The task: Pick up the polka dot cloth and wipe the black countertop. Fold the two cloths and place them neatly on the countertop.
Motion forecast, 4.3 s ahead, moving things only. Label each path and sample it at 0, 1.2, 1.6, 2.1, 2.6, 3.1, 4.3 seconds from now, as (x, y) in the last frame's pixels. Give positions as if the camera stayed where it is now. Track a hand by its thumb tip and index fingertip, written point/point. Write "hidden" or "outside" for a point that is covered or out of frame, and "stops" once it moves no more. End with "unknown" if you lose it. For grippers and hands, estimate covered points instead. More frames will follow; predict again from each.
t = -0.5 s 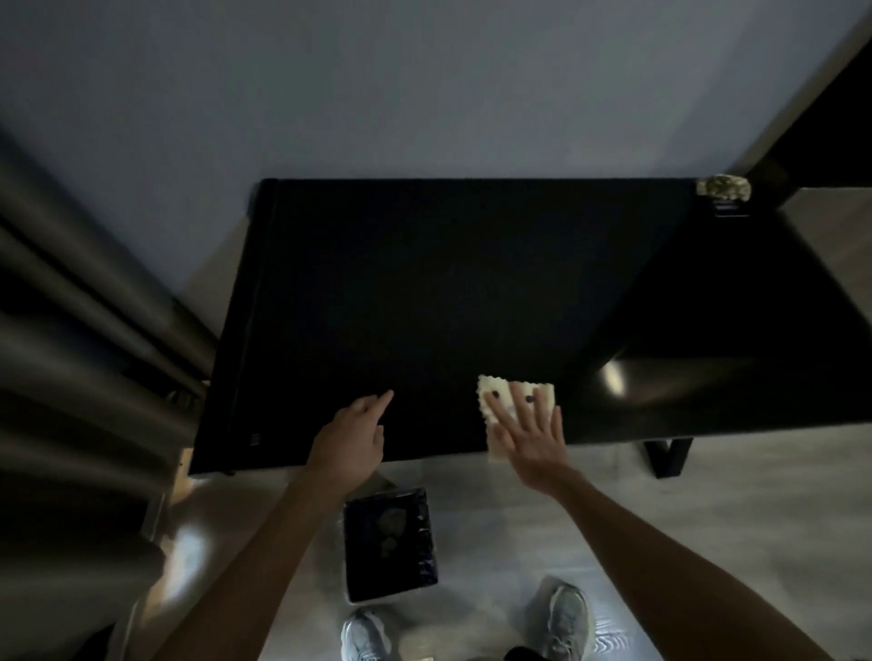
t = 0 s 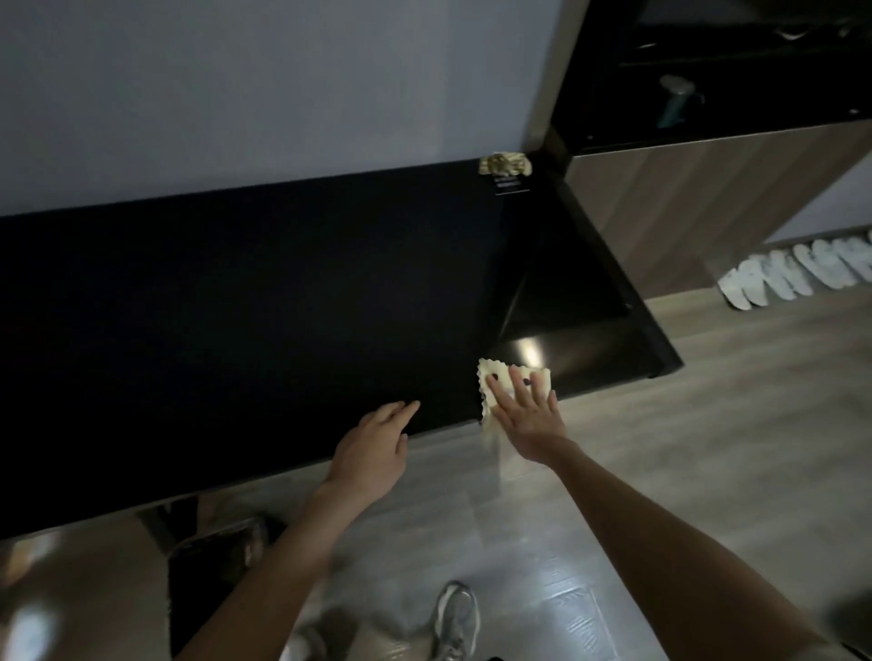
yellow polka dot cloth: (512, 391) (602, 265) (606, 275) (573, 180) (463, 177) (458, 168) (458, 168)
yellow and brown checkered cloth: (505, 165) (505, 165) (505, 165) (505, 165) (505, 165) (495, 166) (614, 61)
left hand: (408, 425)/(420, 388) (569, 255)/(566, 239) (592, 260)/(577, 246) (549, 183)/(542, 181) (443, 169)/(426, 161) (467, 198)/(465, 180) (605, 49)/(584, 36)
right hand: (497, 407)/(493, 371) (600, 252)/(596, 226) (613, 267)/(614, 266) (580, 182)/(582, 176) (489, 160)/(485, 157) (506, 148)/(504, 152) outside

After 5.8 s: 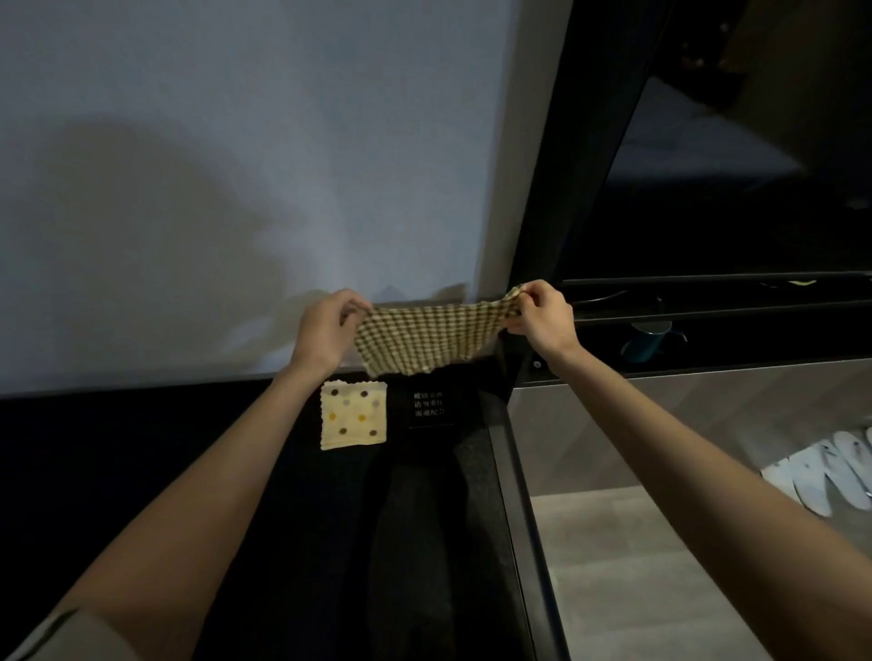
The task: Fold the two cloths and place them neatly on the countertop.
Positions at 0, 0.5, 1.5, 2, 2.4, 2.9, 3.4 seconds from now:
yellow and brown checkered cloth: (431, 335) (447, 441) (433, 440) (406, 444) (417, 446) (437, 400) (438, 397)
left hand: (360, 311)/(369, 310) (385, 446)/(399, 435) (393, 464)/(398, 437) (374, 445)/(370, 442) (404, 446)/(396, 442) (385, 400)/(380, 383) (386, 414)/(385, 386)
right hand: (525, 295)/(511, 295) (535, 425)/(525, 428) (487, 423)/(493, 421) (435, 433)/(441, 425) (440, 432)/(444, 430) (456, 405)/(461, 383) (430, 418)/(425, 391)

